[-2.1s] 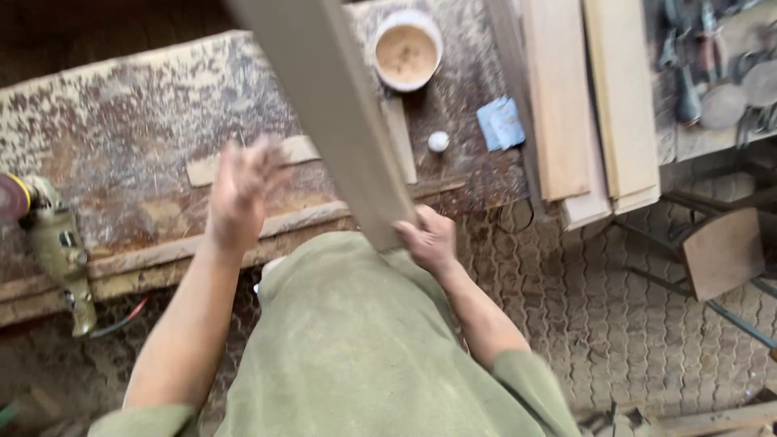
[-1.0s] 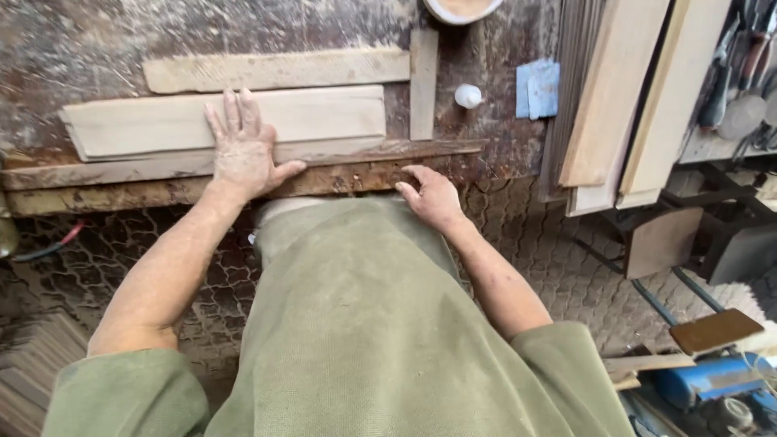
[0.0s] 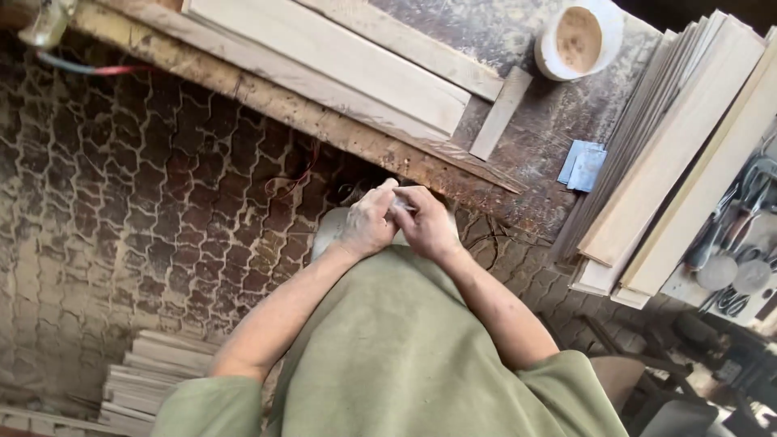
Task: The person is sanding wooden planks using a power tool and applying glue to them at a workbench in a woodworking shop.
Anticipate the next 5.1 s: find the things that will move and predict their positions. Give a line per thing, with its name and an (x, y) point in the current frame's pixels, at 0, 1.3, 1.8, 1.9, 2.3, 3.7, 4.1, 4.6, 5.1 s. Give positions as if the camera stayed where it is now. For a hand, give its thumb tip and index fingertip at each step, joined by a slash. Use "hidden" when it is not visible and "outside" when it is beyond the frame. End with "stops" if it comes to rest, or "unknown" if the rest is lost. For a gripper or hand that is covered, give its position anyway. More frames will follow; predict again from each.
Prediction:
small white glue bottle: (397, 204) (321, 127) (315, 111) (313, 112) (302, 109) (374, 109) (436, 163) (457, 154) (456, 154)
left hand: (400, 213)/(401, 194) (321, 130)/(325, 136) (318, 113)/(317, 129) (316, 116)/(316, 128) (307, 116)/(307, 128) (383, 110)/(374, 126) (444, 168)/(434, 172) (466, 160)/(450, 170) (464, 160)/(450, 169)
right hand: (390, 211)/(394, 191) (586, 118)/(594, 119) (571, 104)/(567, 107) (567, 101)/(569, 103) (537, 82)/(538, 85) (386, 165)/(401, 114) (475, 201)/(489, 150) (498, 213)/(517, 163) (498, 213)/(517, 164)

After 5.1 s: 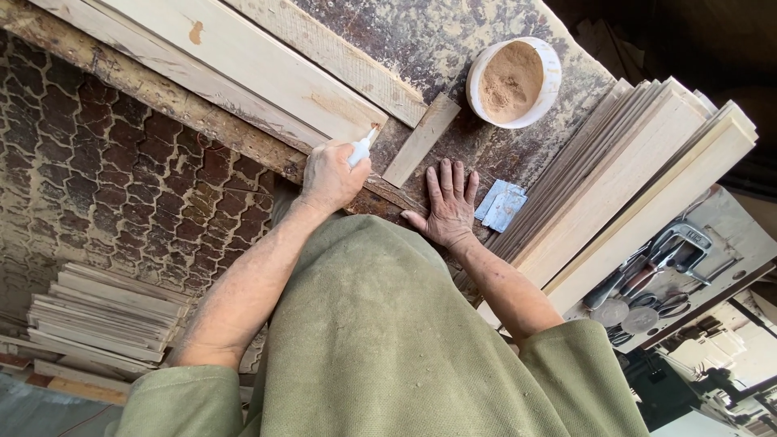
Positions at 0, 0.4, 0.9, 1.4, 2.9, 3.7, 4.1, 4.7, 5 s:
small white glue bottle: (359, 151) (348, 143) (330, 128) (330, 125) outside outside (134, 81) (153, 114) (196, 86)
left hand: (365, 160)/(351, 167) (352, 150)/(342, 157) (330, 130)/(326, 146) (333, 133)/(326, 144) (95, 7)/(93, 17) (93, 8)/(96, 21) (146, 96)/(138, 107) (170, 128)/(156, 123) (202, 102)/(191, 89)
right hand: (403, 215)/(429, 168) (404, 215)/(430, 168) (403, 213)/(428, 167) (402, 212)/(430, 166) (308, 182)/(325, 168) (379, 190)/(393, 180) (463, 94)/(470, 88) (399, 129)/(403, 126) (401, 179)/(424, 166)

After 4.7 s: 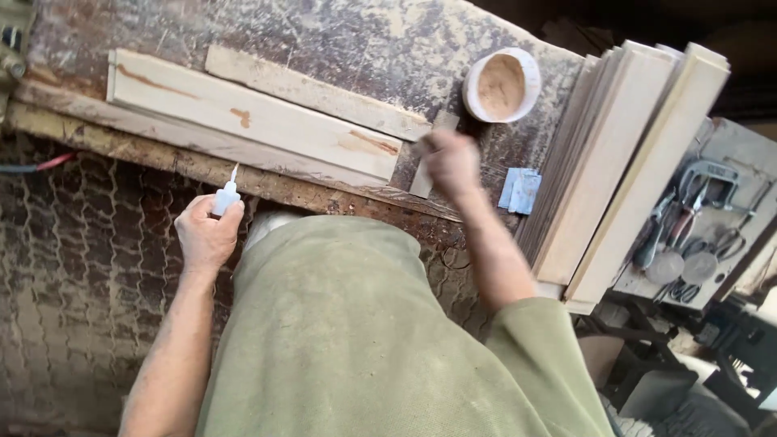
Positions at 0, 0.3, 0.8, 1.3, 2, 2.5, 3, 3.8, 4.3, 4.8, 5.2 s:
small white glue bottle: (226, 198) (253, 165) (254, 153) (255, 108) (251, 105) (139, 57) (97, 55) (107, 54) (101, 58) (145, 98) (256, 135)
light blue sandpaper piece: (520, 191) (520, 191) (534, 167) (378, 130) (350, 125) (348, 121) (179, 100) (196, 106) (232, 98) (361, 130) (394, 137)
left hand: (239, 205)/(229, 205) (260, 175)/(250, 169) (261, 162)/(255, 150) (258, 121)/(259, 113) (255, 114)/(249, 112) (157, 66)/(157, 75) (104, 67)/(93, 68) (112, 64)/(109, 65) (111, 62)/(107, 67) (149, 97)/(150, 104) (262, 142)/(248, 146)
right hand: (414, 149)/(416, 146) (430, 191)/(445, 173) (530, 181)/(536, 162) (370, 145)/(378, 123) (346, 144)/(344, 120) (348, 145)/(350, 116) (194, 135)/(175, 100) (229, 142)/(195, 103) (234, 115)/(237, 95) (354, 145)/(353, 124) (383, 154)/(394, 133)

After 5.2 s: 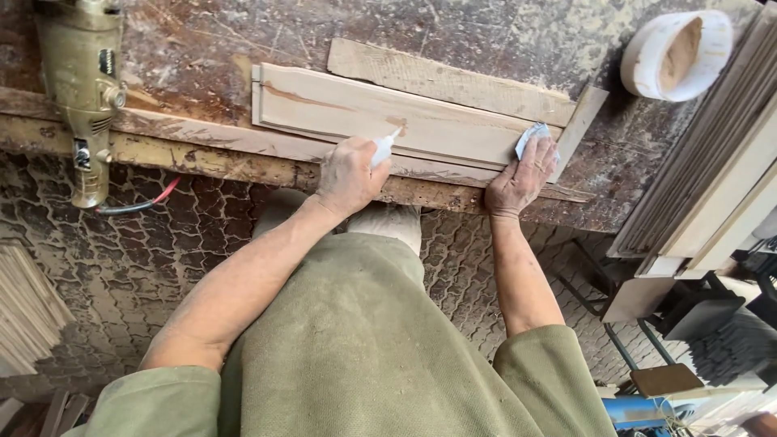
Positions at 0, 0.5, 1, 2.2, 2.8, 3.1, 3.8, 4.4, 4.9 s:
small white glue bottle: (381, 149) (363, 144) (308, 133) (243, 81) (237, 79) (162, 83) (520, 231) (633, 186) (650, 179)
light blue sandpaper piece: (534, 143) (536, 142) (539, 141) (300, 96) (472, 114) (225, 123) (672, 193) (661, 202) (661, 202)
left hand: (391, 159)/(371, 161) (370, 150)/(357, 158) (322, 141)/(304, 150) (241, 85)/(234, 93) (247, 92)/(232, 96) (162, 93)/(155, 78) (498, 240)/(495, 210) (482, 230)/(467, 205) (315, 133)/(278, 109)
right hand: (513, 159)/(530, 136) (515, 157)/(532, 134) (520, 154)/(533, 132) (308, 131)/(288, 95) (454, 119)/(486, 103) (250, 146)/(216, 108) (591, 204)/(667, 193) (598, 177)/(628, 168) (598, 194)/(646, 197)

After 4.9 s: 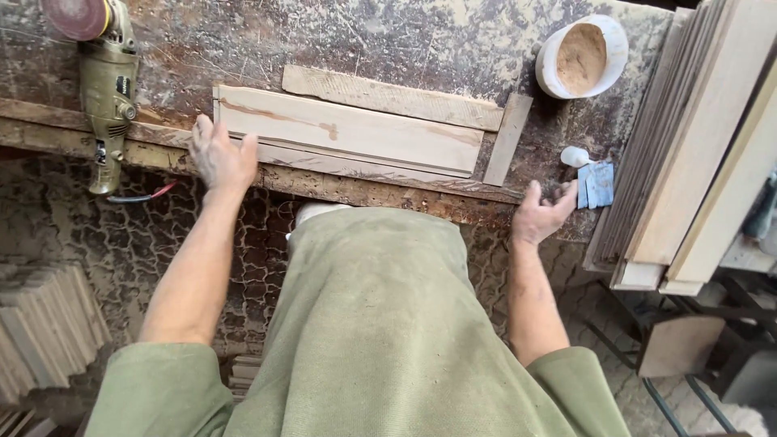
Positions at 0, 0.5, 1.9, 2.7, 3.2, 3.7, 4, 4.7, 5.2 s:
olive green electric disc sander: (108, 87) (122, 97) (279, 242) (332, 184) (438, 198) (443, 200) (398, 191) (408, 187) (460, 198)
left hand: (253, 139)/(224, 123) (133, 104)/(135, 122) (301, 242)/(281, 226) (360, 199)/(316, 175) (446, 218)/(418, 189) (452, 220)/(425, 194) (411, 208)/(377, 185) (420, 207)/(384, 183) (463, 219)/(438, 194)
right hand: (531, 181)/(575, 177) (409, 258)/(421, 252) (355, 284)/(354, 263) (489, 213)/(508, 183) (495, 213)/(513, 183) (499, 215)/(518, 184) (498, 210)/(515, 176) (505, 213)/(524, 180) (507, 214)/(525, 180)

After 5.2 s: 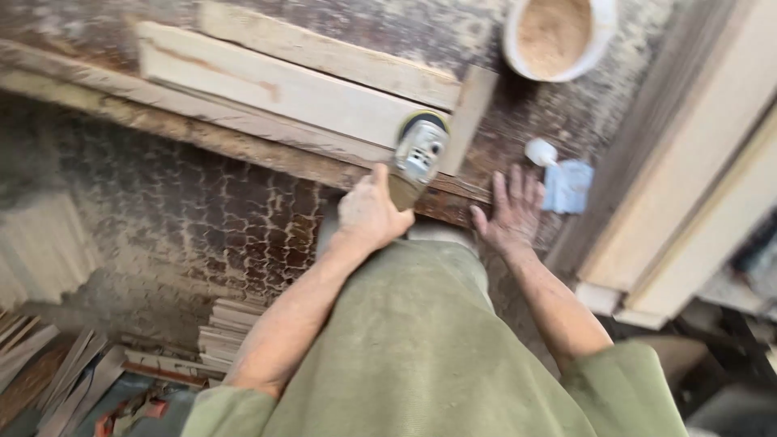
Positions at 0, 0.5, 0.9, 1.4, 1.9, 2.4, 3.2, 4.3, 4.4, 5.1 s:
olive green electric disc sander: (403, 188) (198, 125) (212, 143) (205, 137) (265, 149) (232, 152) (258, 153) (303, 164) (244, 148) (365, 172)
left hand: (406, 212)/(384, 179) (229, 148)/(192, 123) (227, 164)/(198, 136) (224, 161)/(196, 136) (272, 174)/(245, 141) (251, 173)/(216, 140) (279, 179)/(239, 149) (314, 187)/(288, 158) (264, 170)/(233, 143) (364, 196)/(347, 160)
right hand: (472, 209)/(494, 175) (477, 208)/(502, 172) (482, 210)/(505, 173) (478, 211)/(506, 175) (481, 208)/(507, 170) (485, 211)/(511, 175) (487, 206)/(512, 171) (491, 208)/(520, 171) stops

